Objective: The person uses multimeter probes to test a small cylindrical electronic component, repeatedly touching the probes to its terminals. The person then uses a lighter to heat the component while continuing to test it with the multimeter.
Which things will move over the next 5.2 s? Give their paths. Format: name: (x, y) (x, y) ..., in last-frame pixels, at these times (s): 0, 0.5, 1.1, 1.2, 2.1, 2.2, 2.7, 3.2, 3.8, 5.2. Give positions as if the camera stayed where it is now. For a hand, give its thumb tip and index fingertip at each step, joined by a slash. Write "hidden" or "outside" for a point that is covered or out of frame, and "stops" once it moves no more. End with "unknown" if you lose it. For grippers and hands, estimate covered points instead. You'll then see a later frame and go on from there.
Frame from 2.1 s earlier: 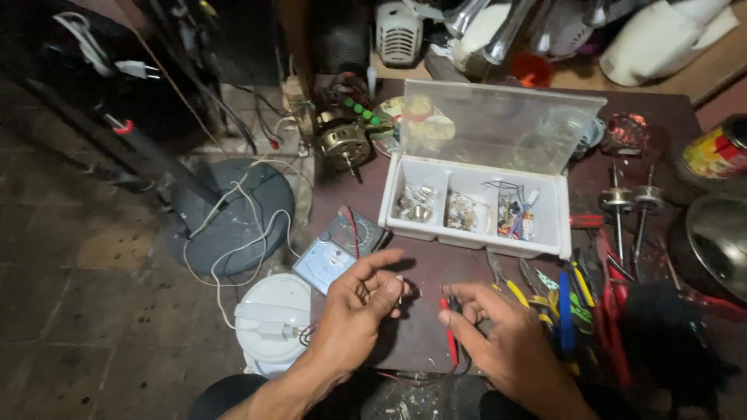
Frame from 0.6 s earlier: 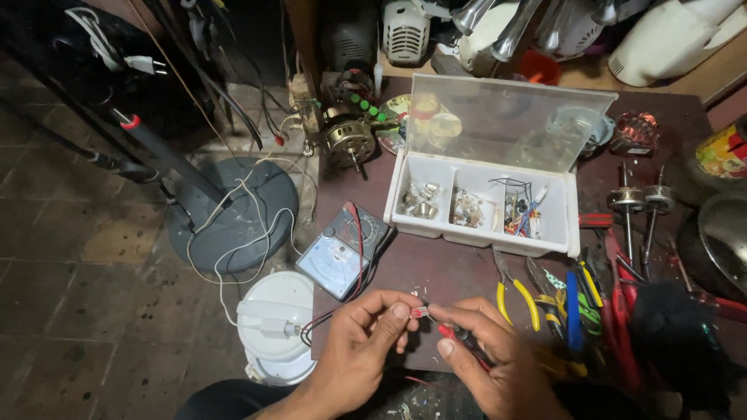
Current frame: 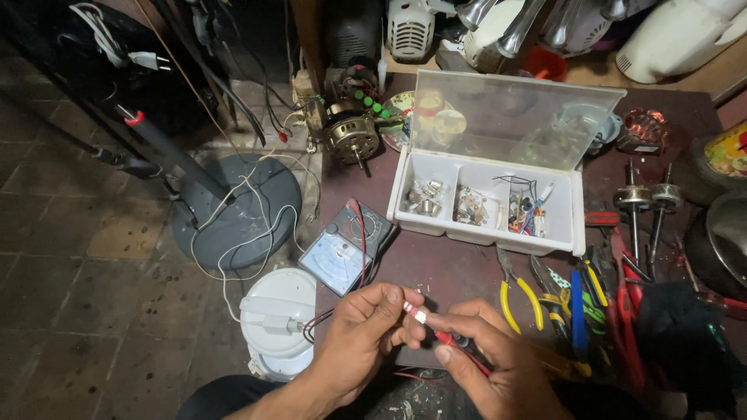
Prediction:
small red-and-white cylindrical component: (414, 312) (416, 315) (417, 308) (416, 312) (415, 319) (417, 320) (422, 325) (422, 326) (424, 333) (418, 335)
red multimeter probe: (452, 343) (455, 350) (468, 349) (469, 352) (446, 352) (439, 346) (438, 343) hidden hidden hidden
black multimeter probe: (466, 344) (466, 349) (469, 346) (470, 348) (442, 332) (474, 350) (474, 351) (475, 358) (471, 360) (466, 362)
left hand: (398, 293)/(421, 303) (402, 294)/(422, 299) (424, 334)/(427, 296) (427, 334)/(426, 299) (427, 332)/(417, 312) (428, 333)/(418, 317) (434, 337)/(425, 326) (435, 339)/(423, 328) (437, 348)/(424, 334) (432, 342)/(415, 334)
right hand: (441, 350)/(428, 317) (445, 358)/(434, 324) (448, 349)/(440, 319) (446, 350)/(440, 321) (450, 338)/(439, 310) (447, 341)/(441, 334) (441, 343)/(443, 340) (443, 345)/(444, 338) (443, 346)/(436, 345) (440, 347)/(434, 353)

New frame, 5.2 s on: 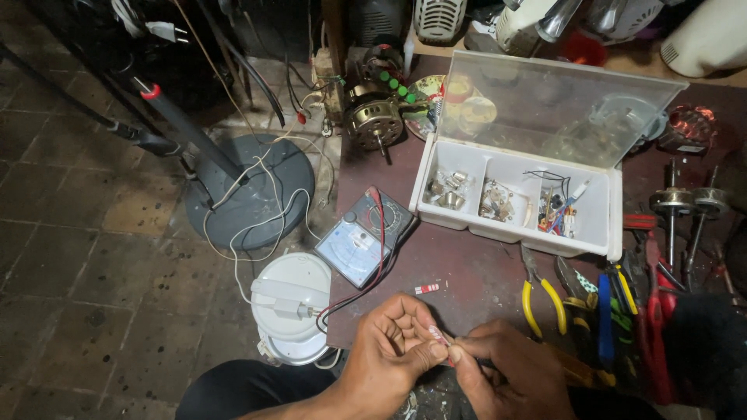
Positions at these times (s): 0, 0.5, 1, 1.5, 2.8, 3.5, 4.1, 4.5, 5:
small red-and-white cylindrical component: (437, 334) (427, 307) (431, 305) (429, 307) (413, 292) (421, 299) stops
red multimeter probe: hidden (451, 338) (455, 333) (452, 337) (451, 318) stops
black multimeter probe: (488, 366) (485, 352) (492, 356) (488, 358) (450, 333) stops
left hand: (451, 342)/(434, 332) (439, 322)/(439, 298) (441, 324)/(441, 292) (441, 324)/(426, 290) (428, 300)/(414, 286) (439, 309)/(424, 295) stops
right hand: (461, 349)/(453, 354) (454, 350)/(454, 332) (456, 345)/(454, 334) (451, 347)/(447, 337) (449, 352)/(446, 343) (447, 346)/(444, 339) (443, 341)/(443, 339) (443, 341)/(449, 345) (444, 339)/(448, 344)

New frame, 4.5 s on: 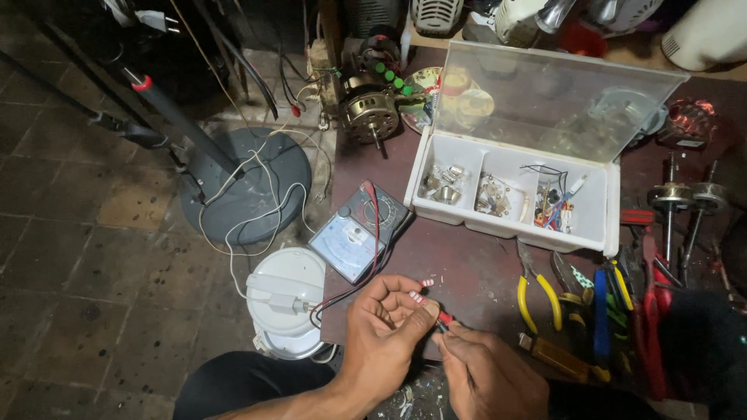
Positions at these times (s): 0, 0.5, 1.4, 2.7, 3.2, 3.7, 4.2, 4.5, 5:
small red-and-white cylindrical component: (417, 297) (417, 298) (408, 288) (406, 288) (417, 292) (426, 314) (420, 320) (421, 319) (421, 330)
red multimeter probe: (447, 318) (448, 319) (444, 314) (441, 315) (467, 311) (450, 315) (448, 323) stops
black multimeter probe: (444, 329) (442, 329) (443, 327) (432, 330) (495, 336) (471, 331) (465, 338) (464, 336) hidden
left hand: (435, 306)/(422, 292) (435, 307)/(422, 293) (425, 294)/(411, 282) (419, 297)/(408, 284) (429, 299)/(420, 291) (425, 314)/(420, 309) (424, 320)/(413, 315) (424, 317)/(411, 312) (420, 330)/(424, 323)
right hand: (438, 337)/(444, 342) (439, 335)/(442, 341) (437, 343)/(439, 339) (425, 345)/(428, 338) (469, 328)/(475, 311) (486, 332)/(458, 308) (485, 333)/(454, 314) (489, 333)/(456, 313) (491, 346)/(453, 314)

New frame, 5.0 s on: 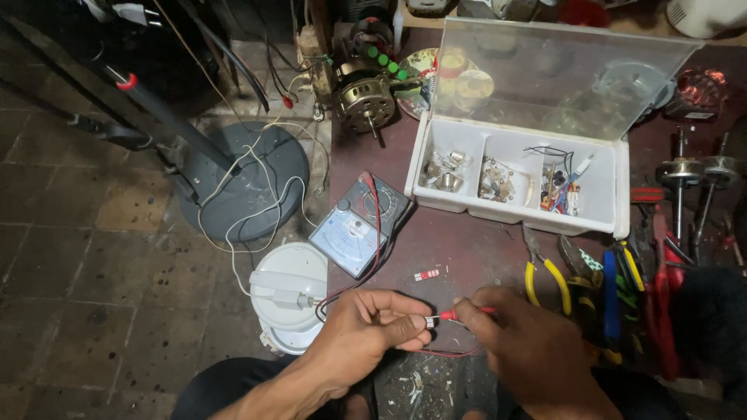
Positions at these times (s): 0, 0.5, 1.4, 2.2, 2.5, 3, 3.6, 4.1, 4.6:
small red-and-white cylindrical component: (428, 322) (423, 320) (418, 317) (413, 318) (414, 317) (417, 316) stops
red multimeter probe: (455, 315) (451, 318) (469, 313) (468, 317) (469, 317) (477, 317) (463, 317) (444, 318) (440, 320)
black multimeter probe: hidden hidden (436, 336) (453, 343) (456, 343) (435, 336) (456, 339) (457, 332) (458, 340)
left hand: (427, 322)/(431, 315) (420, 318)/(415, 311) (410, 311)/(391, 304) (408, 314)/(382, 305) (408, 313)/(381, 304) (410, 312)/(382, 303) (410, 313)/(384, 302) (412, 314)/(388, 304) (412, 315)/(390, 303)
right hand: (499, 334)/(460, 304) (499, 350)/(458, 308) (442, 352)/(432, 331) (438, 346)/(422, 326) (440, 343)/(423, 328) (436, 343)/(431, 317) (438, 341)/(446, 333) (446, 338)/(453, 315) (472, 344)/(451, 312)

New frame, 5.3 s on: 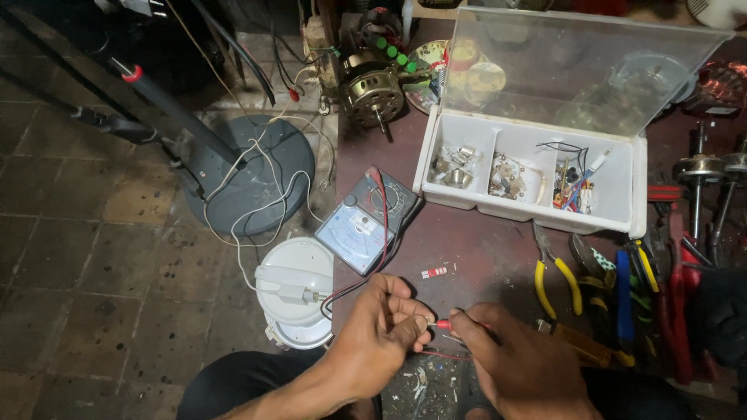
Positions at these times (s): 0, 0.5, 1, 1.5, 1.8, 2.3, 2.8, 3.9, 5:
small red-and-white cylindrical component: (425, 323) (417, 317) (409, 310) (419, 323) (432, 329) (436, 336) (424, 327) (430, 325) (423, 338)
red multimeter probe: (446, 325) (438, 349) (444, 331) (446, 341) (448, 345) (458, 350) (459, 350) (455, 350) hidden
black multimeter probe: (461, 339) (455, 336) (448, 333) (456, 337) (459, 341) (471, 343) (481, 341) (479, 341) hidden
left hand: (421, 318)/(411, 301) (405, 339)/(414, 314) (419, 309)/(405, 309) (426, 321)/(417, 321) (433, 322)/(419, 329) (442, 336)/(427, 340) (445, 342)/(445, 331) (437, 329)/(417, 325) (422, 338)/(409, 352)
right hand: (482, 350)/(455, 317) (436, 379)/(452, 308) (440, 355)/(441, 312) (446, 354)/(441, 311) (449, 360)/(443, 322) (467, 353)/(449, 373) (470, 350)/(456, 368) (455, 347)/(453, 378) (447, 347)/(466, 380)

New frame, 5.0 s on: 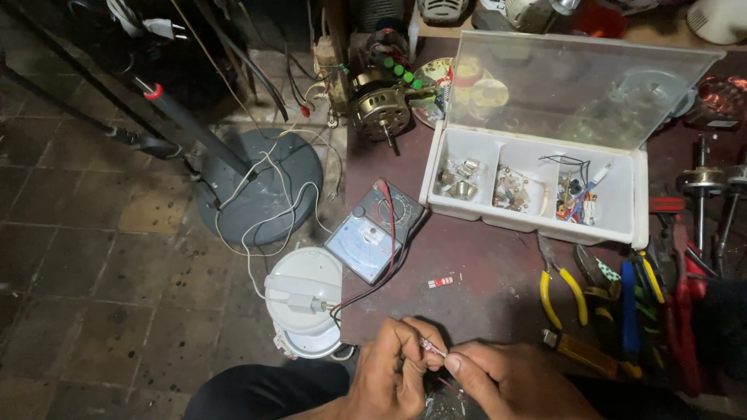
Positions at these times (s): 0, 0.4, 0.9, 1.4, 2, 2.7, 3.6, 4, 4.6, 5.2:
small red-and-white cylindrical component: (428, 345) (430, 349) (431, 345) (436, 347) (432, 348) (429, 338) (431, 339) (436, 340) (437, 340) (428, 329)
black multimeter probe: hidden hidden hidden hidden hidden (452, 354) (449, 354) (450, 352) (451, 353) (474, 366)
left hand: (427, 344)/(415, 358) (427, 348)/(416, 365) (429, 343)/(416, 364) (427, 351)/(426, 367) (423, 358)/(427, 371) (417, 340)/(409, 366) (424, 343)/(422, 364) (418, 347)/(417, 365) (414, 355)/(416, 368) (430, 328)/(417, 348)
right hand: (453, 355)/(471, 388) (452, 360)/(477, 393) (451, 356)/(466, 385) (455, 361)/(477, 388) (452, 359)/(481, 392) (459, 359)/(462, 385) (456, 360)/(462, 385) (454, 358)/(465, 387) (454, 358)/(471, 388) (448, 370)/(462, 373)

